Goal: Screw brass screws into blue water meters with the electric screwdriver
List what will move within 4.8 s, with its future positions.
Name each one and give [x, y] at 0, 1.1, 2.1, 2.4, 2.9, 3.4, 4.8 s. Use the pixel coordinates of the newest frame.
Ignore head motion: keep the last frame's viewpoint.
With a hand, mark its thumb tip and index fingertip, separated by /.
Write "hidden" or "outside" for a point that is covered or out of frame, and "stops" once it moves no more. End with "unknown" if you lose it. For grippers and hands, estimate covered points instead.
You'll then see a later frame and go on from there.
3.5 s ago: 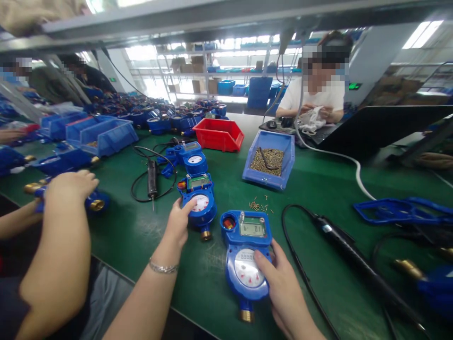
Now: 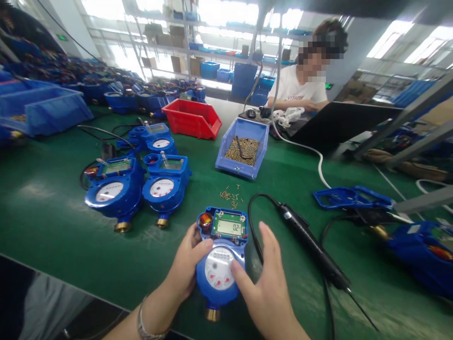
blue water meter: [221, 257] [225, 259] [225, 248] stops
blue meter cover with clear window: [342, 198] [343, 199] [305, 326] [303, 339] [302, 330] [302, 330] [285, 338]
left hand: [215, 237]/[211, 221] [213, 233]/[211, 224] outside/[285, 245] [283, 276]/[285, 252] outside/[274, 245] [292, 292]/[281, 247] [224, 324]/[228, 272]
right hand: [240, 260]/[257, 226] [337, 197]/[341, 202] [314, 320]/[312, 316] [307, 315]/[310, 323] [302, 312]/[314, 315] [303, 306]/[320, 313] outside/[260, 286]

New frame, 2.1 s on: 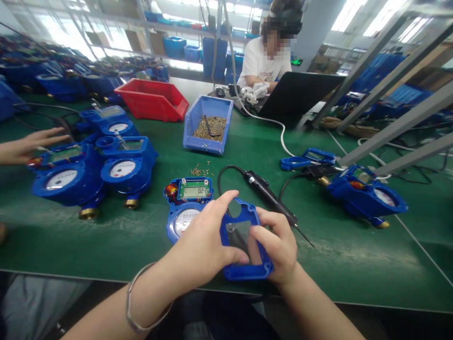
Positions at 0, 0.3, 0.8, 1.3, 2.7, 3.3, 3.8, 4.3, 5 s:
blue meter cover with clear window: [244, 240] [241, 247] [241, 242] [240, 241] [214, 239] [221, 164] [192, 188] [189, 192] [188, 193]
left hand: [245, 256]/[235, 191] [230, 212]/[234, 196] [251, 255]/[228, 194] [234, 220]/[231, 194] [170, 243]/[174, 210] [181, 201]/[184, 181] [179, 208]/[183, 182] [174, 214]/[183, 182] [173, 212]/[183, 181]
right hand: [252, 236]/[246, 231] [248, 234]/[242, 233] [243, 232]/[243, 226] [245, 229]/[248, 225] [240, 270]/[208, 219] [223, 175]/[219, 156] [199, 197]/[189, 173] [196, 203]/[183, 177] [196, 203]/[185, 178]

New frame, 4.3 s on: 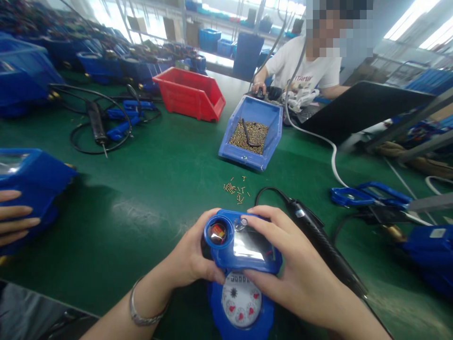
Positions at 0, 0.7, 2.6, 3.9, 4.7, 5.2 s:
blue water meter: [241, 280] [240, 279] [241, 277] [241, 280] [239, 285] [229, 271]
right hand: [252, 262]/[240, 222] [250, 260]/[240, 221] [254, 214]/[246, 223] outside/[268, 319] [251, 319]/[239, 304] [250, 232]/[229, 221]

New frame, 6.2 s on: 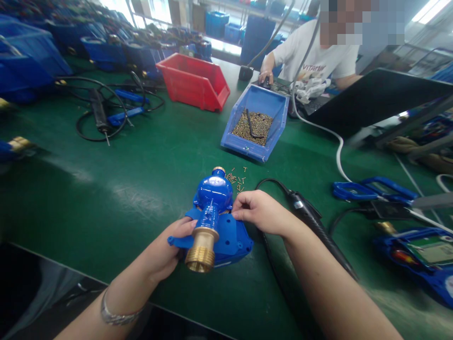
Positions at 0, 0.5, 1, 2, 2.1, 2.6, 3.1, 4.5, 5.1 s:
blue water meter: [214, 220] [213, 220] [212, 219] [213, 221] [219, 224] [235, 238] [238, 241] [240, 244] [246, 252]
black electric screwdriver: [319, 230] [319, 230] [319, 230] [316, 230] [316, 230] [419, 246] [340, 176] [407, 305] [362, 292]
left hand: [203, 222]/[211, 221] [203, 223]/[211, 222] [203, 229]/[210, 222] [206, 228]/[208, 227] [211, 229]/[217, 225] [225, 238]/[235, 234] [231, 240]/[238, 233] [237, 248]/[243, 242] [242, 252]/[239, 235]
right hand: [231, 217]/[235, 216] [239, 186]/[241, 184] [231, 184]/[235, 183] [295, 222]/[302, 202] [306, 223]/[311, 202] outside [288, 193]/[304, 173] [391, 279]/[420, 242] [351, 279]/[372, 253]

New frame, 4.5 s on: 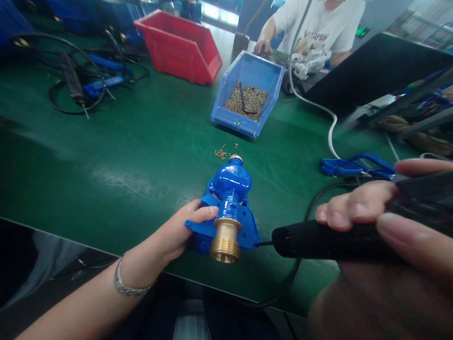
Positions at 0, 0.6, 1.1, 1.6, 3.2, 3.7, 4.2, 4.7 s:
blue water meter: [227, 208] [233, 215] [232, 212] [229, 213] [247, 221] [247, 221] [248, 222] [251, 221]
black electric screwdriver: [368, 231] [327, 228] [357, 242] hidden hidden hidden [331, 170] [285, 153]
small brass screw: hidden hidden hidden hidden [225, 178] [239, 206] hidden hidden
left hand: [223, 209]/[230, 207] [227, 213]/[228, 203] [227, 215]/[229, 206] [228, 213]/[234, 211] [223, 179]/[222, 182] [237, 209]/[230, 215] [230, 212]/[220, 197] [235, 221]/[221, 200]
right hand: [358, 211]/[389, 173] [323, 222]/[346, 199] [327, 226]/[345, 189] [291, 294]/[273, 231] unknown

